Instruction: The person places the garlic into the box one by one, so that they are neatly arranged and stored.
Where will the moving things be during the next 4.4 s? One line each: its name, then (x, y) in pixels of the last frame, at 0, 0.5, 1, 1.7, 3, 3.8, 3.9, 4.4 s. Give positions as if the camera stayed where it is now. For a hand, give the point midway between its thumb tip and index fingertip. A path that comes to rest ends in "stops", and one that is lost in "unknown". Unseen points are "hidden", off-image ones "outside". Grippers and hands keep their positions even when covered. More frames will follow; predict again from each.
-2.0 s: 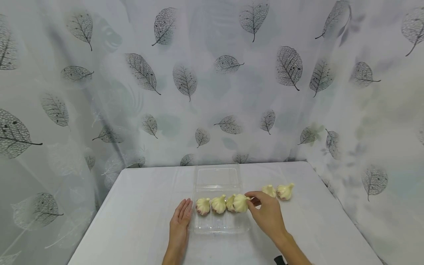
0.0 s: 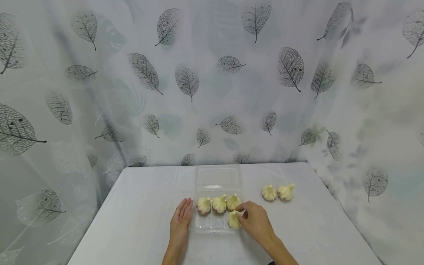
right hand: (240, 215) (245, 208) (259, 195) (273, 189) (272, 187) (274, 184) (274, 184) (267, 185)

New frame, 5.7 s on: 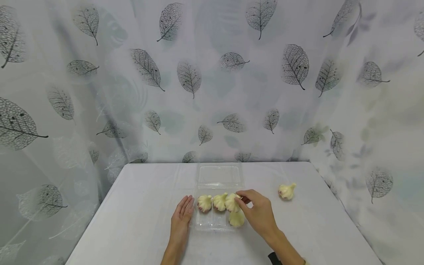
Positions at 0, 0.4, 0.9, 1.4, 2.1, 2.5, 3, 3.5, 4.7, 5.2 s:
garlic bulb: (233, 202) (226, 207) (222, 215) (221, 217) (215, 217) stops
right hand: (238, 198) (232, 202) (226, 210) (227, 213) (235, 207) (253, 198) (271, 193) (286, 190) (295, 189) (293, 189)

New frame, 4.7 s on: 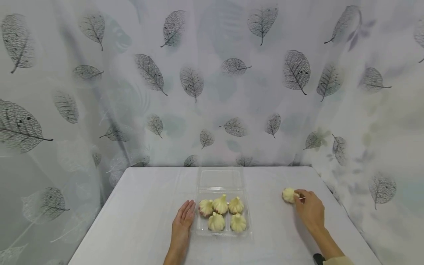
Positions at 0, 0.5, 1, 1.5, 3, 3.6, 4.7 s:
garlic bulb: (289, 195) (285, 194) (280, 192) (268, 191) (234, 195) (220, 198) (205, 208)
right hand: (297, 194) (295, 194) (290, 192) (278, 191) (244, 195) (229, 197) (211, 207)

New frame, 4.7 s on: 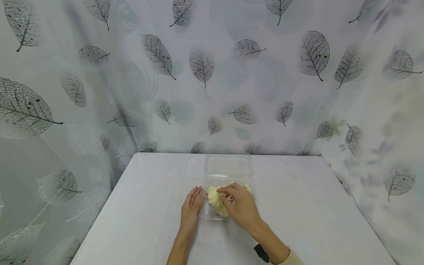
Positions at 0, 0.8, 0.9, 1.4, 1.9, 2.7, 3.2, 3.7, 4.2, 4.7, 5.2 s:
garlic bulb: (215, 197) (211, 205) (210, 206) (210, 209) (211, 208) stops
left hand: (201, 193) (201, 193) (201, 193) (201, 193) (201, 193) (197, 182) (200, 177) (203, 173) stops
right hand: (221, 195) (215, 202) (215, 203) (212, 203) (215, 202) (237, 185) (251, 174) (257, 174) stops

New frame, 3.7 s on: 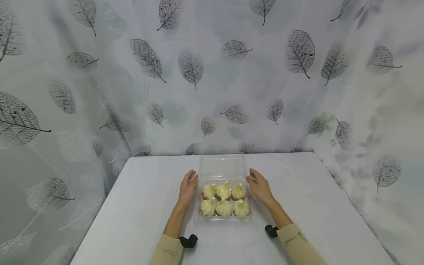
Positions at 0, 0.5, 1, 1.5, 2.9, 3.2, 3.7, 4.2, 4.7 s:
clear plastic box with hinged lid: (224, 188) (223, 188) (223, 188) (223, 185) (224, 194) (225, 196) stops
left hand: (197, 174) (199, 175) (199, 174) (198, 174) (198, 177) (197, 176) (196, 176) (196, 180) (195, 189)
right hand: (250, 173) (249, 174) (249, 174) (249, 174) (249, 177) (254, 177) (254, 178) (255, 179) (257, 182)

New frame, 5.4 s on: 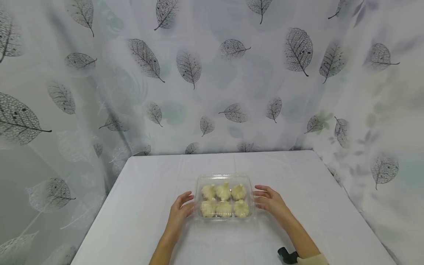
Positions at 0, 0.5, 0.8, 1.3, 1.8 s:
left hand: (194, 197) (195, 206) (197, 210) (198, 214) (198, 215)
right hand: (257, 192) (258, 203) (257, 210) (256, 216) (256, 215)

